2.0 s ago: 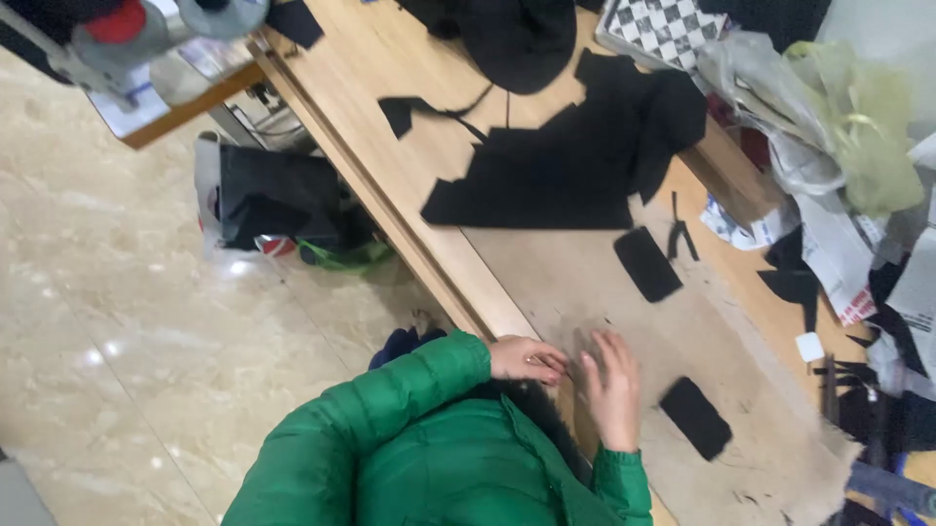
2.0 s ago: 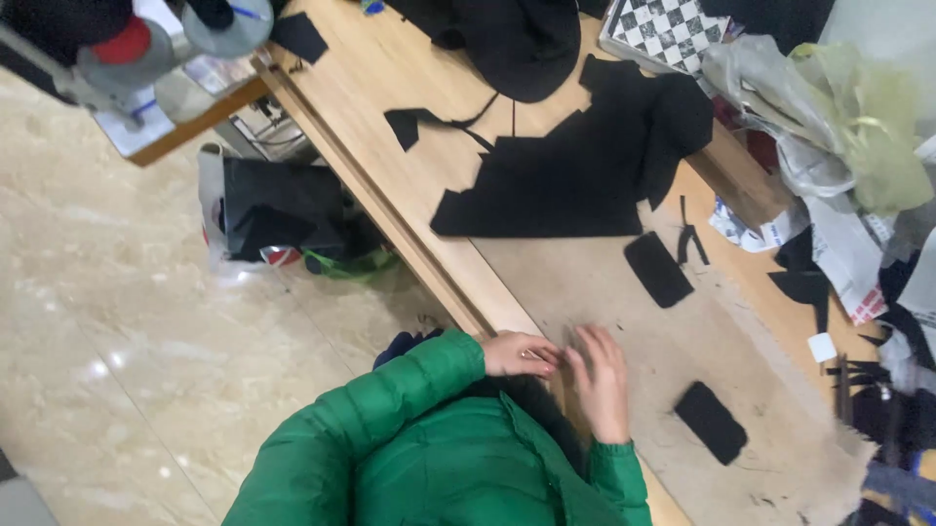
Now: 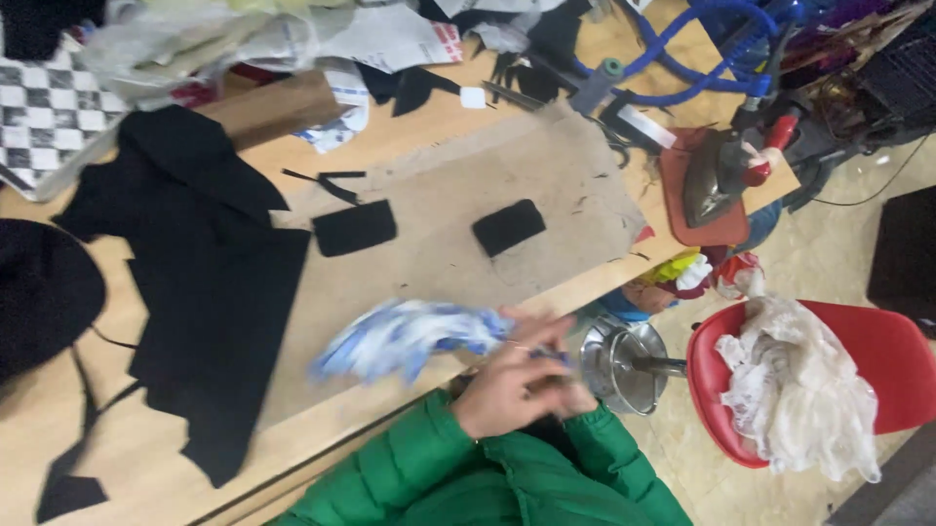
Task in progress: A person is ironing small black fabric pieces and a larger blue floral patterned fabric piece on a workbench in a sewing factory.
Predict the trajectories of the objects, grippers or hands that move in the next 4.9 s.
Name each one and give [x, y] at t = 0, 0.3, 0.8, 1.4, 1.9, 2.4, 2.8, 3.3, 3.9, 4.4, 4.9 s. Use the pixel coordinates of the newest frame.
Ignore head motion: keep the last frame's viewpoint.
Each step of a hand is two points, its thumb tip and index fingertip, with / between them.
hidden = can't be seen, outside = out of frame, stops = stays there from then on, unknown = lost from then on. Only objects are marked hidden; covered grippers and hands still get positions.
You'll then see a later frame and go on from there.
blue floral fabric piece: [417, 336] [487, 318] [561, 266] [546, 269] [555, 277] [587, 272] [596, 298] [529, 251] [515, 257] [579, 305] [548, 267]
left hand: [549, 385]/[563, 370] [596, 345]/[601, 321] [524, 277]/[524, 272] [567, 298]/[546, 270] [520, 253]/[526, 255] [498, 260]/[503, 251] [579, 297]/[581, 275] [485, 243]/[486, 240] [433, 262]/[429, 260] [498, 349]/[498, 324] [460, 283]/[454, 276]
right hand: [557, 327]/[507, 318] [600, 319]/[593, 295] [679, 231]/[686, 215] [589, 248]/[578, 233] [622, 244]/[617, 254] [649, 213]/[643, 226] [637, 263]/[635, 271] [596, 213]/[597, 186] [607, 234]/[607, 234] [731, 249]/[736, 242] [621, 174]/[619, 162]

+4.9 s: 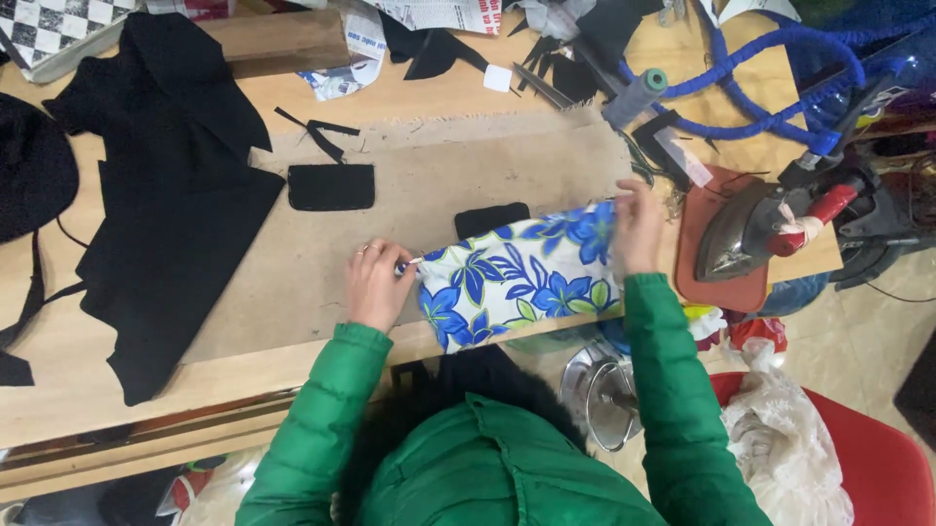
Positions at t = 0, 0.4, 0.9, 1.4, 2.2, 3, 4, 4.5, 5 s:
blue floral fabric piece: [515, 278] [507, 275] [507, 275] [513, 279] [501, 214] [496, 223] [494, 216] [492, 223] [493, 227]
steam iron with red handle: [752, 229] [752, 229] [752, 229] [752, 229] [752, 229] [752, 229] [752, 229] [752, 222] [665, 237]
left hand: [411, 270]/[405, 262] [484, 223]/[471, 204] [474, 208]/[466, 201] [456, 242]/[447, 241] [510, 240]/[504, 196] [539, 235]/[549, 204] [554, 252]/[543, 204] [550, 273]/[543, 225] [548, 275]/[534, 230]
right hand: [619, 199]/[619, 185] [512, 214]/[517, 196] [522, 208]/[529, 207] [555, 240]/[559, 235] [496, 229]/[506, 188] [501, 269]/[526, 230] [818, 183]/[879, 189] [804, 232]/[798, 186] [685, 227]/[690, 177]

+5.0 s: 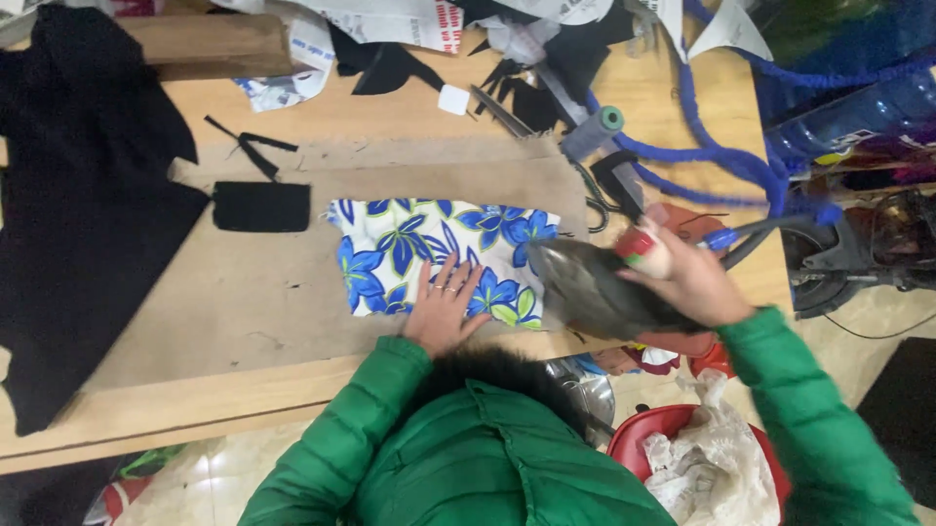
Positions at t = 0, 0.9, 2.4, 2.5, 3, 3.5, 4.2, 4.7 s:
blue floral fabric piece: [442, 259] [435, 269] [371, 261] stops
steam iron with red handle: [614, 285] [500, 252] [433, 239] [432, 241] [431, 248] [432, 255] [448, 227] [439, 244]
left hand: [494, 315]/[482, 267] [367, 219]/[357, 215] [290, 296]/[280, 283] [297, 291]/[288, 279] [306, 274]/[298, 260] [308, 275]/[299, 260] [285, 284]/[277, 271] [282, 294]/[273, 283]
right hand: [632, 280]/[641, 228] [480, 246]/[507, 221] [402, 240]/[440, 214] [399, 242]/[441, 219] [402, 268]/[436, 241] [401, 270]/[437, 238] [426, 225]/[465, 196] [412, 269]/[444, 232]

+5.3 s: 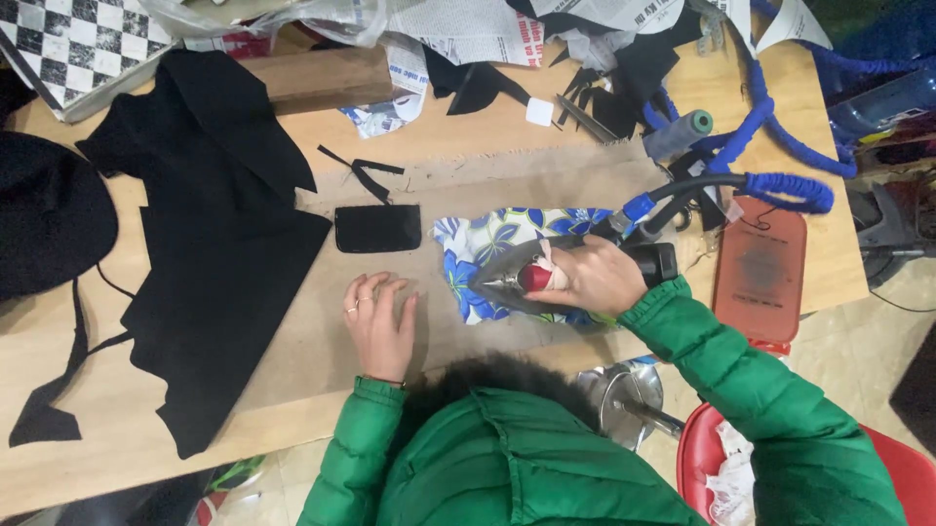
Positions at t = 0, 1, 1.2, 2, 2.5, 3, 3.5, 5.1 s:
blue floral fabric piece: [519, 256] [519, 256] [519, 256] [537, 259] [537, 280] [538, 283] [536, 258] hidden
steam iron with red handle: [548, 278] [560, 255] [558, 275] [552, 272] [543, 241] [546, 245] [573, 275] [804, 284]
left hand: [413, 298]/[404, 287] [435, 309]/[430, 296] [432, 312]/[425, 300] [473, 232]/[462, 213] [468, 216]/[461, 198] [472, 215]/[466, 199] [470, 226]/[462, 210] unknown
right hand: [528, 298]/[556, 268] [540, 261]/[570, 236] [537, 287]/[565, 261] [531, 306]/[551, 257] [520, 248]/[549, 216] [524, 260]/[548, 227] [555, 296]/[578, 265] [841, 251]/[837, 256]

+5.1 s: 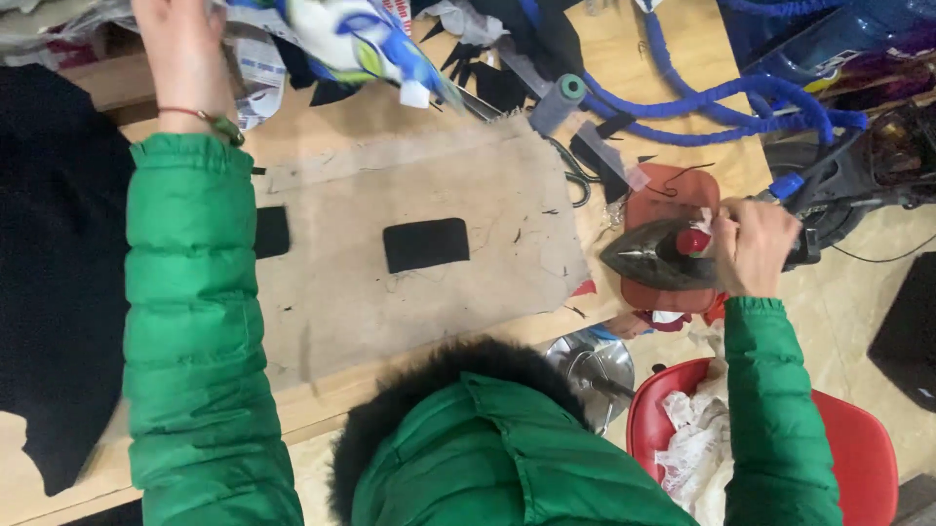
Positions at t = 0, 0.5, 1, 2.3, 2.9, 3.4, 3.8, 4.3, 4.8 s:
small black fabric piece: [426, 244] [436, 241] [463, 246] [488, 283] [482, 265] [476, 255] [471, 252] [458, 266] [451, 268]
right hand: [722, 214]/[723, 219] [459, 234]/[473, 208] [478, 244]/[487, 234] [520, 259]/[529, 252] [539, 242]/[542, 236] [527, 237]/[536, 224] [524, 234]/[532, 222] [481, 252]/[493, 238] [469, 256]/[474, 240]

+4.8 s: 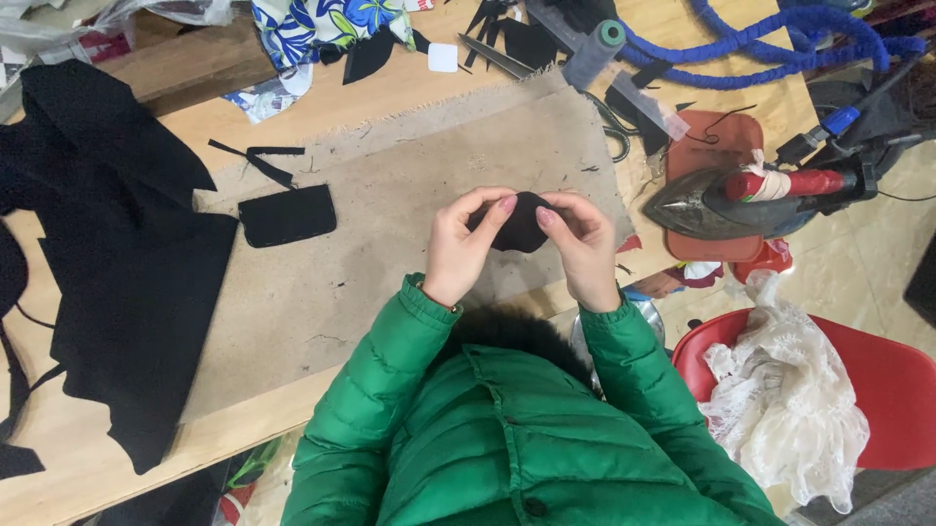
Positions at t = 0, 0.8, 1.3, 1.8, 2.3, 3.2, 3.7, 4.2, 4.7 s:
small black fabric piece: [518, 222] [519, 233] [517, 237] [513, 230] [493, 246] [505, 223] [502, 207] stops
left hand: [514, 201]/[522, 194] [524, 216]/[526, 201] [517, 213]/[523, 202] [518, 208]/[518, 195] [498, 228]/[500, 216] [506, 201]/[510, 185] [511, 217]/[523, 202] stops
right hand: [533, 209]/[536, 193] [531, 216]/[541, 205] [527, 221]/[538, 208] [526, 226]/[538, 207] [540, 210]/[540, 197] [557, 164]/[563, 168] [597, 203]/[603, 185] [522, 239]/[525, 206] [524, 242]/[526, 213]

